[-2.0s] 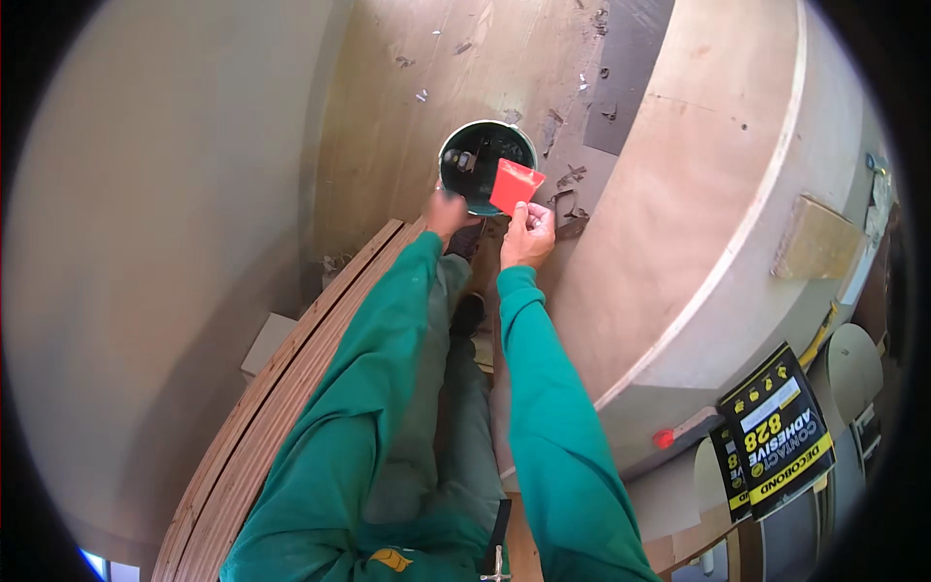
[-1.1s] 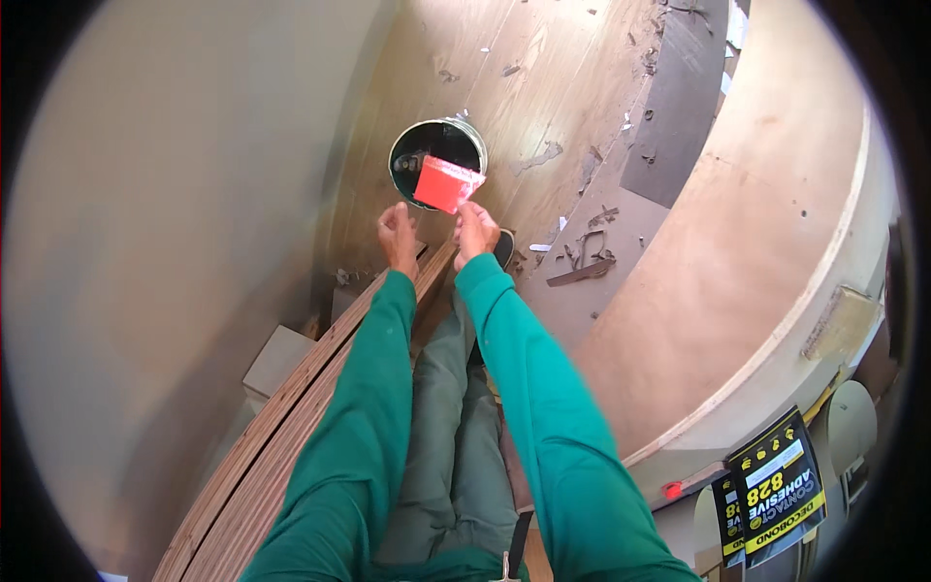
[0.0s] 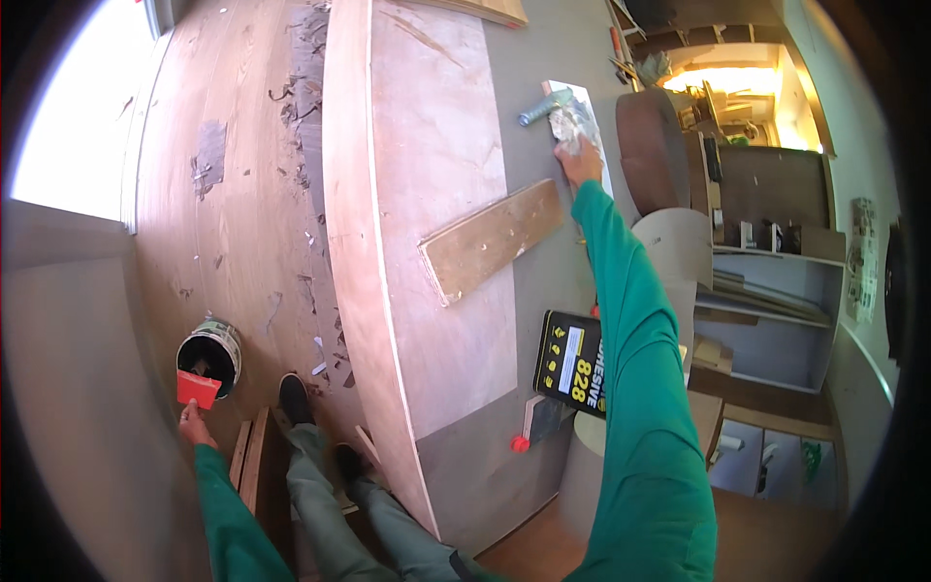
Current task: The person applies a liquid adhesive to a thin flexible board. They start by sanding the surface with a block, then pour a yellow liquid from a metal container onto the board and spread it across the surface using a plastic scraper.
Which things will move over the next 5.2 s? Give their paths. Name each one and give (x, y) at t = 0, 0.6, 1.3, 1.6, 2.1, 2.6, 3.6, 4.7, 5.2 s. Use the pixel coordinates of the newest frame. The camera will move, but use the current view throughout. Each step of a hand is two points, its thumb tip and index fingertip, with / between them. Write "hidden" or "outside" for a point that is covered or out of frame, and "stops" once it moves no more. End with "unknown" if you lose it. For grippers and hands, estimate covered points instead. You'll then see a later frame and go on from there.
red plastic scraper: (198, 388) (207, 384) (203, 403) (203, 422) (220, 410) (222, 409) (198, 409) (235, 439) (246, 461)
crumpled white rag: (569, 124) (608, 176) (222, 397) (224, 408) (255, 370) (247, 384) (238, 420) (258, 385) (266, 355)
left hand: (190, 397)/(194, 402) (200, 392)/(204, 396) (214, 414)/(220, 418) (218, 433)/(224, 439) (222, 429)/(225, 434) (234, 436)/(235, 438) (211, 440)/(214, 444) (225, 456)/(226, 461) (233, 474)/(231, 478)
right hand: (564, 143)/(582, 130) (631, 163)/(623, 157) (222, 411)/(229, 401) (211, 395)/(217, 386) (236, 356)/(232, 352) (233, 352)/(233, 371) (226, 414)/(225, 399) (246, 356)/(229, 370) (254, 338)/(249, 350)

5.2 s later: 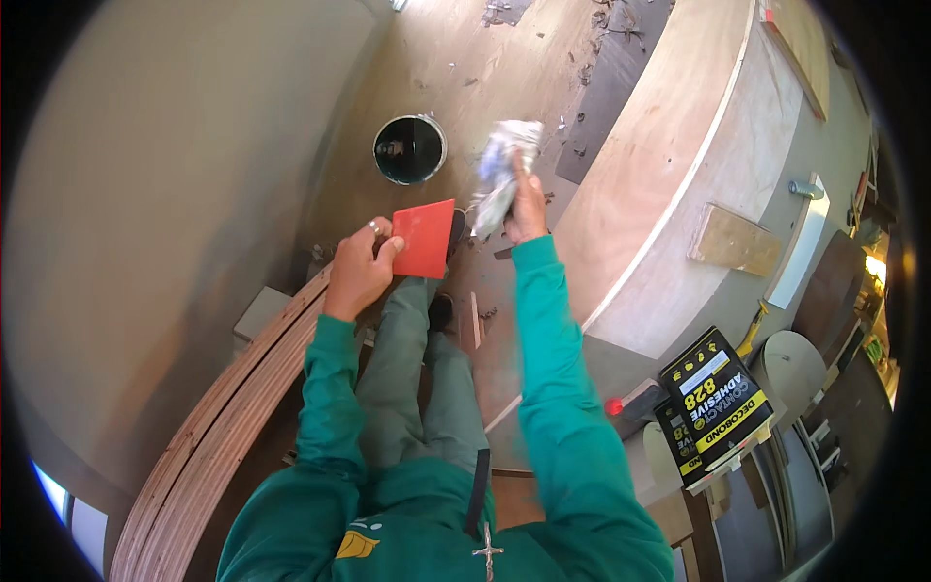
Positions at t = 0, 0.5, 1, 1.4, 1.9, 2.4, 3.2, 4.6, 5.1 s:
red plastic scraper: (422, 239) (438, 199) (434, 236) (452, 230) (423, 252) (412, 191) (433, 219) (570, 314) (615, 347)
crumpled white rag: (503, 172) (475, 192) (473, 194) (543, 180) (452, 217) (452, 211) (443, 186) (706, 257) (706, 257)
left hand: (397, 241)/(389, 244) (418, 218)/(422, 218) (423, 222)/(419, 220) (407, 237)/(412, 240) (408, 238)/(423, 236) (405, 219)/(405, 213) (434, 230)/(432, 229) (555, 344)/(554, 322) (584, 413)/(591, 382)
right hand: (518, 150)/(495, 156) (484, 170)/(474, 173) (480, 179)/(477, 173) (544, 167)/(525, 164) (447, 212)/(437, 195) (457, 206)/(464, 205) (450, 202)/(464, 188) (715, 525)/(744, 500) outside

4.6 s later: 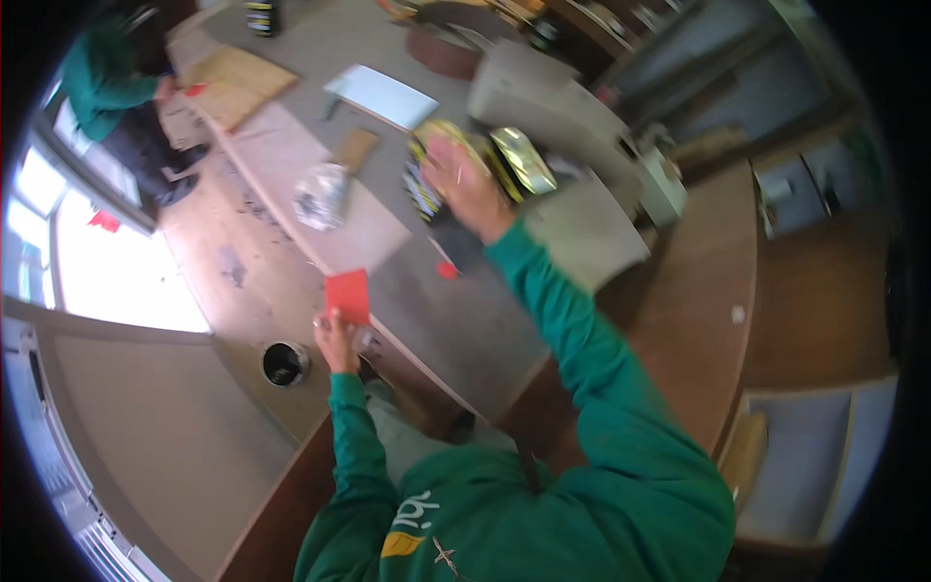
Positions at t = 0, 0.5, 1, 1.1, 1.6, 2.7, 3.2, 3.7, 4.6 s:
red plastic scraper: (346, 297) (414, 258) stops
left hand: (326, 311)/(325, 309) (418, 296)/(392, 288) (540, 156)/(525, 138) (606, 158)/(603, 138) (659, 187)/(658, 171) (806, 204)/(817, 168) unknown
right hand: (418, 170)/(423, 140) (795, 213)/(795, 205) (588, 337)/(586, 345) (605, 309)/(599, 318) (674, 173)/(652, 169) (768, 146)/(766, 124) unknown

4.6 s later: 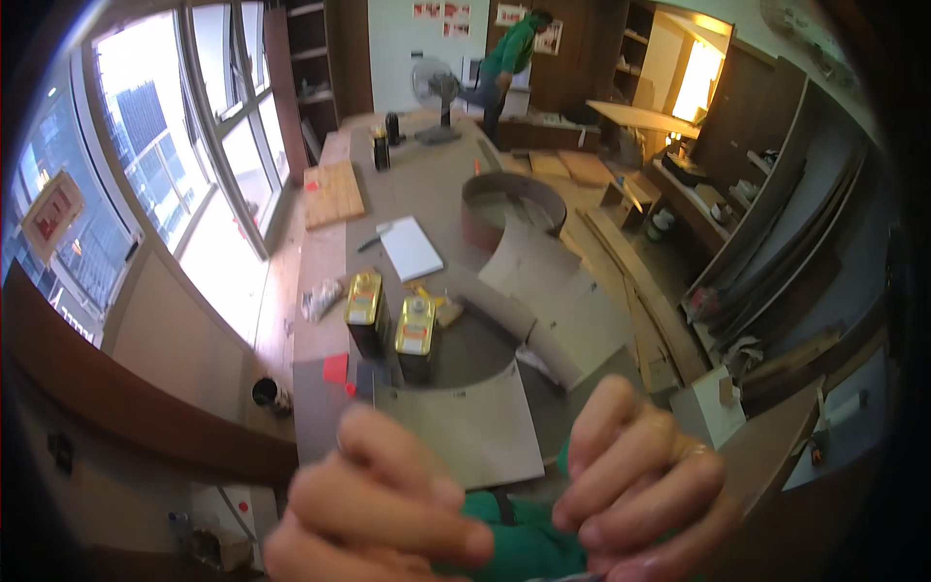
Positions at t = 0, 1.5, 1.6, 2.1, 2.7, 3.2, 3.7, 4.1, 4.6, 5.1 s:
red plastic scraper: (336, 368) (336, 368) (336, 368) (336, 368) (302, 377) (282, 389) (247, 400) (220, 417) (199, 432) (203, 446)
thin curved laminate sheet: (463, 429) (463, 429) (431, 424) stops
left hand: outside (376, 435)/(373, 425) (362, 426)/(359, 416) (308, 402)/(307, 400) (308, 381)/(294, 376) (271, 395)/(270, 390) (239, 408)/(238, 404) (216, 425)/(213, 420) (198, 439)/(197, 435) (207, 452)/(200, 444)
right hand: outside (434, 456)/(435, 442) (433, 450)/(433, 437) (439, 409)/(437, 400) (421, 472)/(422, 461) (288, 391)/(291, 389) (264, 406)/(267, 413) (259, 414)/(261, 425) (227, 438)/(221, 414) (222, 414)/(230, 387)

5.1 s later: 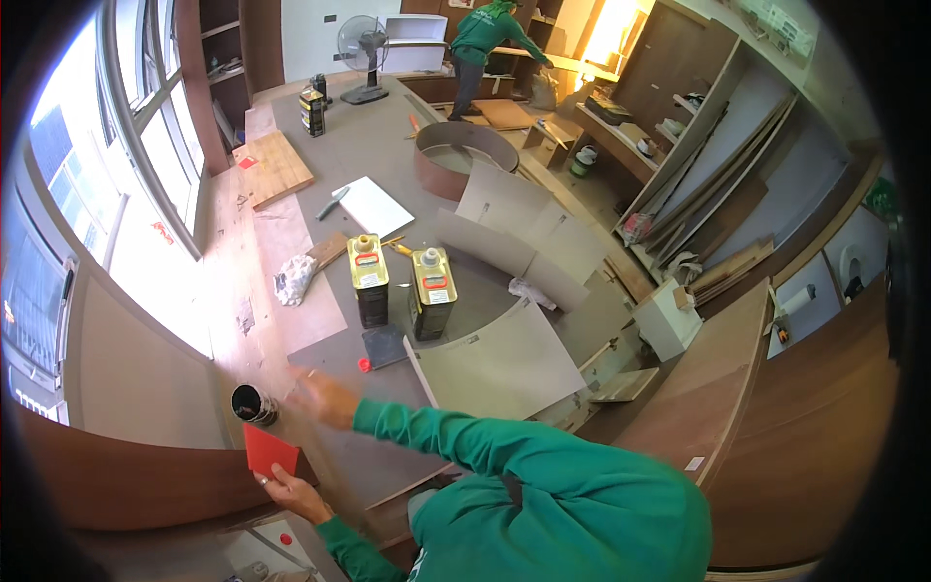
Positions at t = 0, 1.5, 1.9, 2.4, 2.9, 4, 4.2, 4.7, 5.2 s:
red plastic scraper: (269, 453) (445, 398) (529, 389) (525, 371) (491, 358) (499, 444) (511, 449) (515, 452) (517, 456)
black and yellow adhesive can: (431, 292) (431, 292) (431, 292) (423, 293) (431, 279) (470, 403) (465, 407) (471, 414) (459, 426)
left hand: (276, 459)/(259, 452) (390, 359)/(374, 340) (463, 330)/(414, 327) (445, 313)/(409, 317) (445, 300)/(399, 303) (465, 438)/(425, 410) (461, 437)/(421, 410) (463, 443)/(431, 413) (452, 453)/(418, 424)
right hand: (291, 405)/(289, 371) (447, 388)/(436, 371) (529, 378)/(522, 374) (523, 365)/(514, 364) (490, 348)/(480, 347) (492, 437)/(481, 429) (504, 441)/(497, 432) (504, 446)/(497, 435) (505, 456)/(497, 444)

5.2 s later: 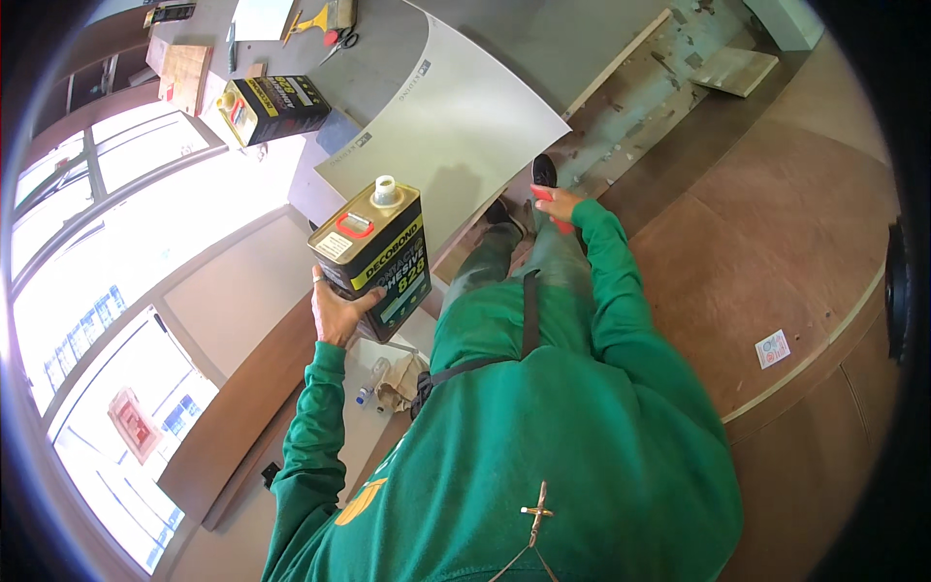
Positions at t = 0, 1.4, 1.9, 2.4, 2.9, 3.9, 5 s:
red plastic scraper: (550, 205) (540, 189) (489, 156) (446, 137) (419, 164) (514, 131) (558, 165)
black and yellow adhesive can: (374, 258) (376, 277) (377, 278) (381, 275) (383, 275) (377, 265) (355, 182)
thin curved laminate sheet: (448, 134) (448, 134) (448, 134) (448, 134) (448, 134) (507, 104) (539, 128)
left hand: (380, 290)/(340, 267) (382, 301)/(343, 280) (384, 303)/(346, 282) (389, 305)/(346, 284) (391, 304)/(348, 283) (404, 297)/(359, 291) (388, 199)/(358, 216)
right hand: (534, 206)/(528, 184) (534, 187)/(532, 174) (491, 153)/(495, 145) (458, 137)/(450, 132) (431, 163)/(414, 158) (524, 130)/(513, 128) (561, 168)/(559, 157)

